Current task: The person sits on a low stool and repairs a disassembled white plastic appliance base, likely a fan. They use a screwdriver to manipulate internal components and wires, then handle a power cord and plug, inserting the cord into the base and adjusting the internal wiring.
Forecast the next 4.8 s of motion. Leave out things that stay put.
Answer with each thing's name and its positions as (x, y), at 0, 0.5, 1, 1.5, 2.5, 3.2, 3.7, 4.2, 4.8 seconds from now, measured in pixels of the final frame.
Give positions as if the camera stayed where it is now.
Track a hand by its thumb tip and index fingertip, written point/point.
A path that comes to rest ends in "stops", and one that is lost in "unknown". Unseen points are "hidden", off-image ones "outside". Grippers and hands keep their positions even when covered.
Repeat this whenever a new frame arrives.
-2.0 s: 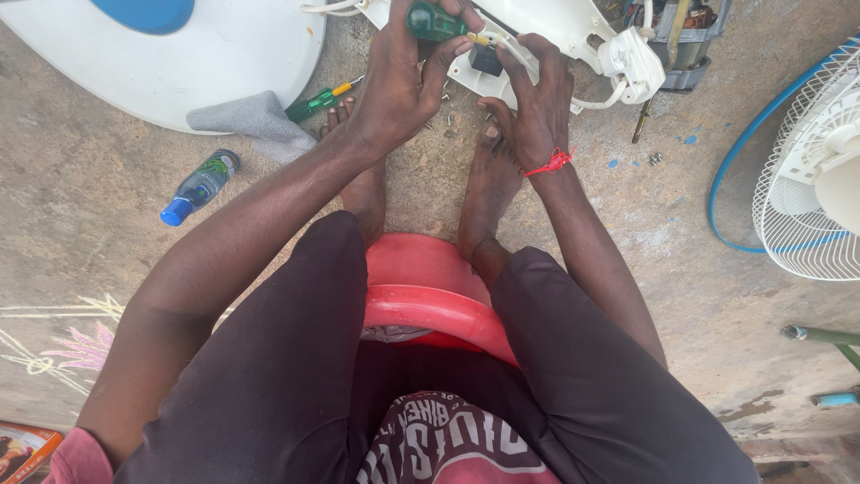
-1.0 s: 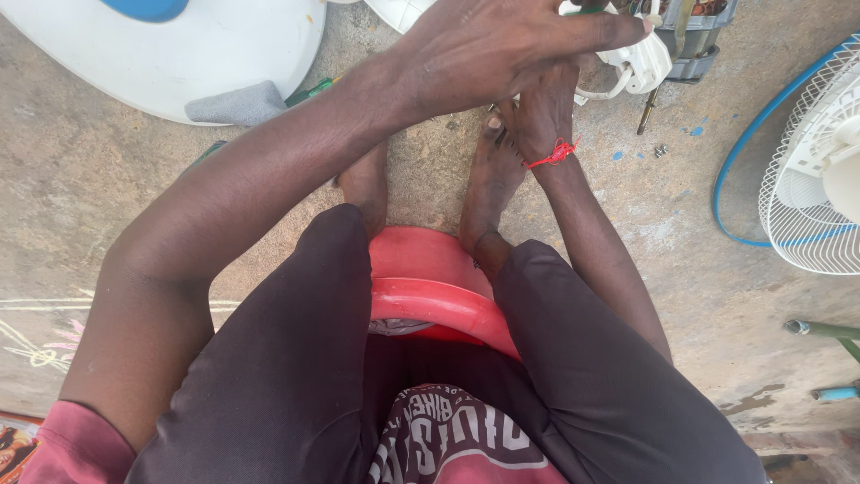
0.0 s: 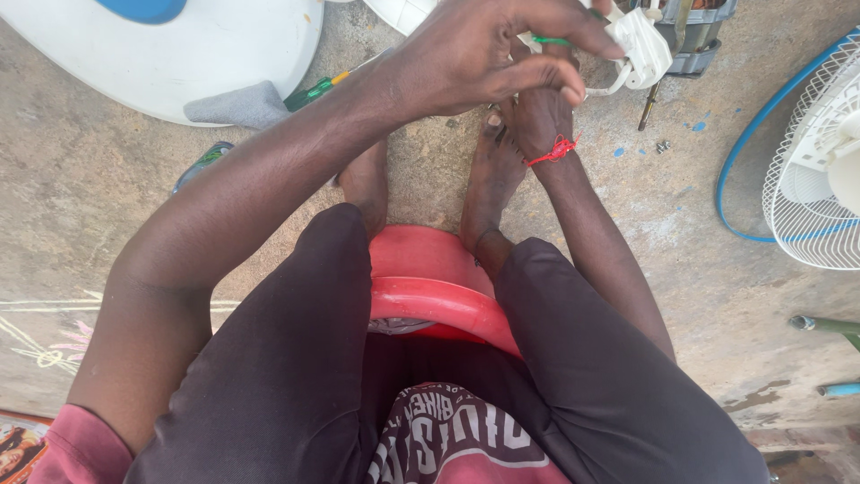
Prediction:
white housing half with black capacitor: (403, 12) (397, 9) (394, 11) (393, 12) (398, 12) (406, 15) (409, 14) (411, 15) (454, 28)
left hand: (574, 82)/(608, 55) (570, 55)/(605, 43) (558, 48)/(602, 40) (551, 46)/(595, 41) (562, 65)/(598, 57) (554, 67)/(593, 61) (564, 87)/(588, 80) (563, 99)/(604, 53) (597, 43)/(613, 41)
right hand: (493, 88)/(515, 50) (495, 90)/(518, 43) (494, 89)/(525, 43) (492, 88)/(492, 66) (493, 79)/(495, 67) (499, 88)/(500, 81) (495, 95)/(500, 76) (490, 104)/(494, 86) (481, 87)/(496, 55)

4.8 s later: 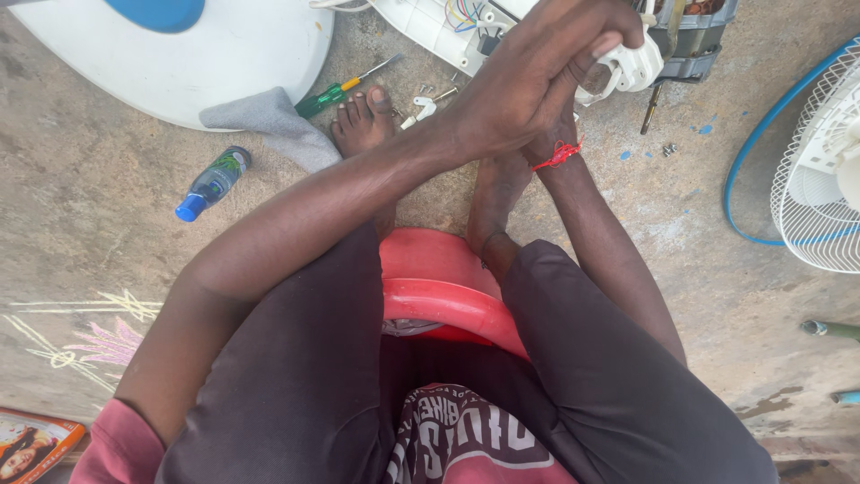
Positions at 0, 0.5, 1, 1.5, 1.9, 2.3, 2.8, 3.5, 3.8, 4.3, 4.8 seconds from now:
long green-handled screwdriver with yellow shaft: hidden hidden hidden hidden (523, 40) (523, 48) (516, 41) (316, 69) (309, 65) (316, 56) (331, 52)
white housing half with black capacitor: (464, 34) (464, 26) (452, 23) (465, 32) (468, 33) (470, 39) (467, 31) outside outside (468, 40) (463, 42)
left hand: (607, 49)/(622, 48) (614, 47)/(637, 26) (632, 36)/(650, 49) (621, 77)/(642, 26) (656, 88)/(652, 52) (610, 87)/(648, 75) (613, 106)/(644, 108) (483, 92)/(480, 63) (467, 87)/(464, 62) (422, 68)/(429, 40) (414, 67)/(415, 57)
right hand: (490, 91)/(505, 59) (496, 89)/(505, 59) (505, 84)/(504, 61) (494, 96)/(498, 75) (491, 96)/(495, 70) (488, 96)/(494, 67) (484, 101)/(491, 71) (498, 74)/(503, 47) (498, 74)/(506, 46) (490, 74)/(504, 48) (475, 109)/(512, 29)

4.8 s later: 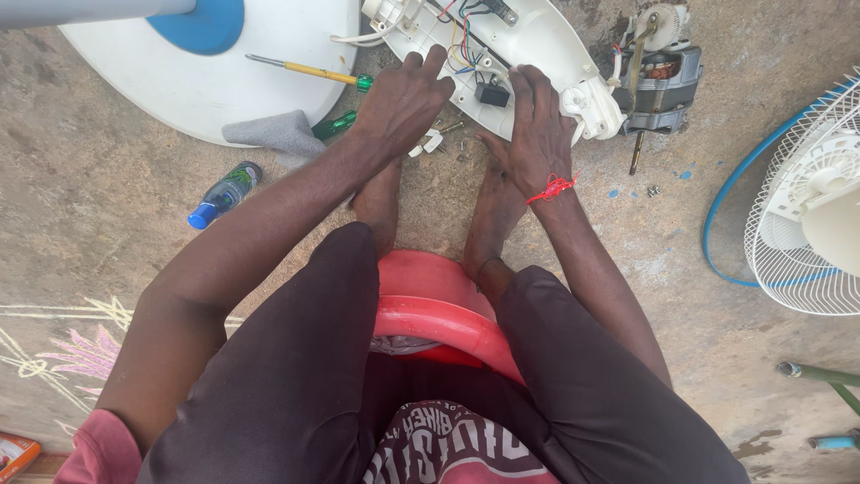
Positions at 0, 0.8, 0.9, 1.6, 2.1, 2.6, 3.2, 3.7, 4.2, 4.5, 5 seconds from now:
long green-handled screwdriver with yellow shaft: (353, 81) (423, 133) (432, 135) (386, 51) stops
white housing half with black capacitor: (473, 81) (522, 46) (526, 46) (519, 64) stops
fan motor with white bracket: (649, 82) (688, 82) stops
small white cord clamp with holes: (433, 145) (433, 145) (433, 145) (433, 145) (433, 145) (432, 140) (432, 133) (431, 133) (431, 132) (430, 132) (400, 115)
left hand: (426, 99)/(428, 91) (474, 183)/(497, 158) (477, 190)/(496, 168) (428, 114)/(435, 104) (409, 114)/(400, 96) (430, 153)/(442, 128) (433, 151)/(431, 118) (445, 127)/(442, 109) (428, 145)/(427, 126) (428, 143)/(421, 128) (399, 117)/(403, 107)
right hand: (480, 140)/(516, 73) (546, 98)/(560, 93) (550, 98)/(558, 95) (555, 123)/(551, 117) (516, 158)/(520, 151) (506, 153)/(511, 144) (514, 141)/(522, 138) (498, 150)/(504, 144) (501, 152)/(506, 142) (503, 152)/(506, 140) (440, 133)/(437, 117)

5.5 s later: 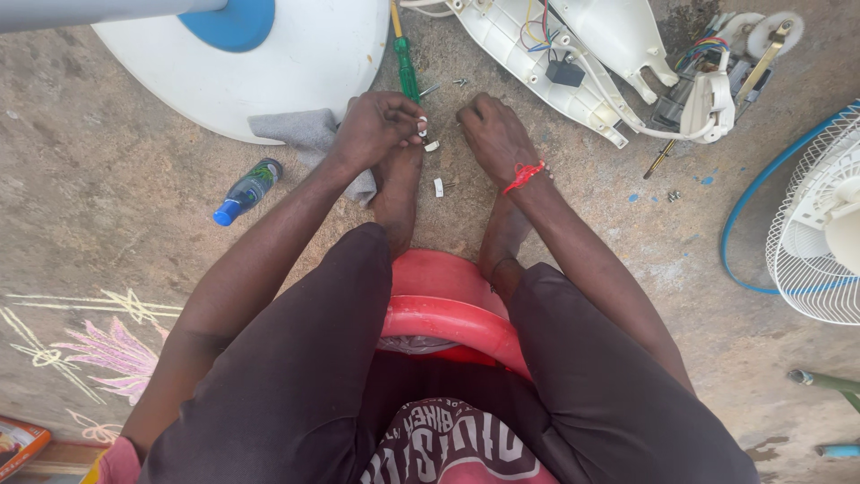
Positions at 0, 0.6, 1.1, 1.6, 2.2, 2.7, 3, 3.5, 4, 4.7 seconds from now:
white housing half with black capacitor: (540, 65) (540, 65) (540, 65) (540, 65) (540, 65) (540, 65) (540, 65) (540, 65) (540, 65) (531, 49)
white power cord: (425, 7) (425, 7) (425, 7) (425, 7) (425, 7) (425, 7) (425, 7) (425, 7) (426, 7) (403, 9)
small white cord clamp with holes: (422, 125) (461, 122) (461, 125) (457, 136) (473, 131) (488, 136) (487, 137) hidden hidden hidden
small metal screw: hidden (501, 122) (510, 136) (479, 139) (492, 143) (490, 143) (487, 146) hidden hidden hidden
left hand: (421, 125)/(421, 118) (455, 121)/(463, 110) (456, 120)/(464, 119) (453, 125)/(460, 125) (467, 124)/(472, 119) (477, 137)/(481, 127) (478, 139)/(482, 130) (438, 98)/(444, 109) outside outside
right hand: (463, 127)/(463, 119) (504, 130)/(507, 118) (514, 143)/(515, 133) (481, 146)/(489, 135) (492, 151)/(499, 137) (485, 152)/(494, 145) (485, 155)/(491, 145) (550, 109)/(536, 118) (520, 57)/(548, 13) (528, 121)/(558, 108)

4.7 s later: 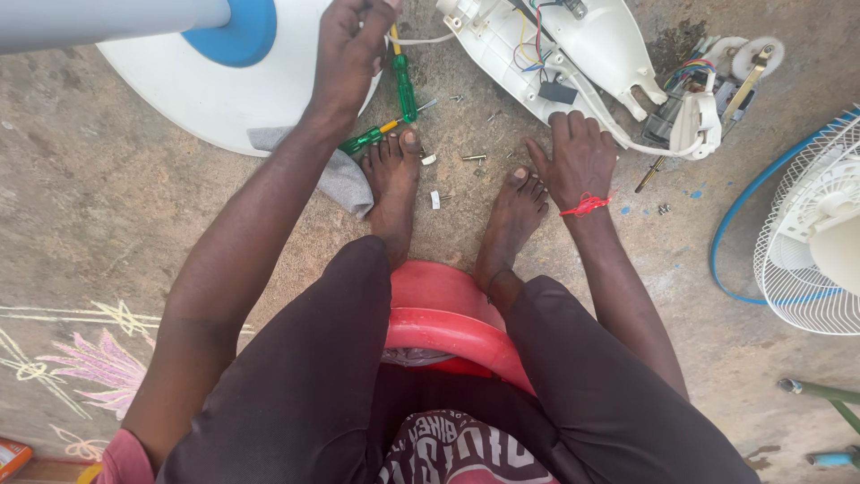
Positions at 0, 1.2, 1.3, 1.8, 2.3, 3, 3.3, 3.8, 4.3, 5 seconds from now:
white housing half with black capacitor: (532, 77) (488, 130) (492, 127) (480, 124) (495, 121) (488, 166) (488, 168) (489, 165) (488, 142) (498, 134)
white housing half with switch block: (597, 38) (597, 38) (597, 38) (597, 38) (597, 38) (597, 38) (597, 38) (523, 98) (535, 48) (544, 59)
white power cord: (417, 40) (330, 43) (333, 43) (357, 54) (306, 79) (328, 126) stops
left hand: (390, 10)/(399, 17) (409, 98)/(400, 72) (414, 110)/(405, 77) (438, 123)/(433, 117) (290, 144)/(284, 149) (418, 168)/(427, 139) (419, 186)/(428, 172) (417, 193)/(421, 164) (419, 167)/(426, 147) (384, 125)/(392, 109)
right hand: (526, 141)/(555, 130) (526, 191)/(543, 187) (530, 188)/(549, 184) (512, 186)/(540, 191) (520, 185)/(552, 194) (516, 206)/(546, 215) (518, 202)/(537, 186) (513, 74)/(526, 72) (562, 59)/(577, 47) (580, 82)/(593, 73)

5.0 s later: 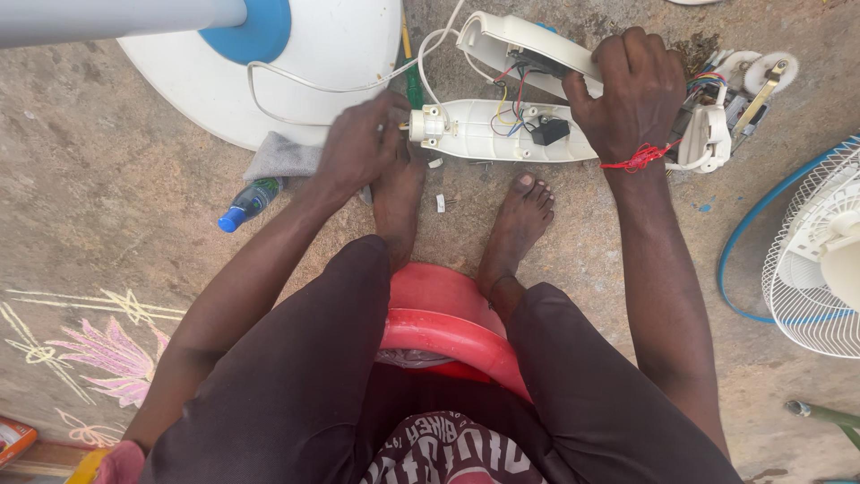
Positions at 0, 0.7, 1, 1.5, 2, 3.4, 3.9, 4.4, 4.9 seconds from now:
white housing half with black capacitor: (504, 132) (504, 132) (504, 132) (504, 132) (504, 132) (535, 149) (548, 140) (494, 164) (500, 183)
white housing half with switch block: (554, 59) (557, 61) (560, 63) (565, 60) (550, 61) (536, 102) stops
white power cord: (329, 90) (308, 88) (315, 99) (409, 95) (413, 75) (411, 155) (423, 98) (468, 119) (462, 128)
left hand: (393, 123)/(402, 108) (417, 74)/(395, 57) (418, 55)/(413, 37) (412, 117)/(390, 123) (414, 110)/(401, 75) (389, 192)/(375, 194) (418, 135)/(432, 140) (461, 111)/(483, 130) (463, 169)/(466, 154)
right hand: (592, 83)/(605, 74) (588, 83)/(601, 74) (578, 81)/(596, 72) (577, 74)/(594, 68) (565, 68)/(586, 59) (511, 132)/(512, 127) (543, 131)/(538, 123) (506, 190)/(516, 178) (479, 133)/(465, 130)

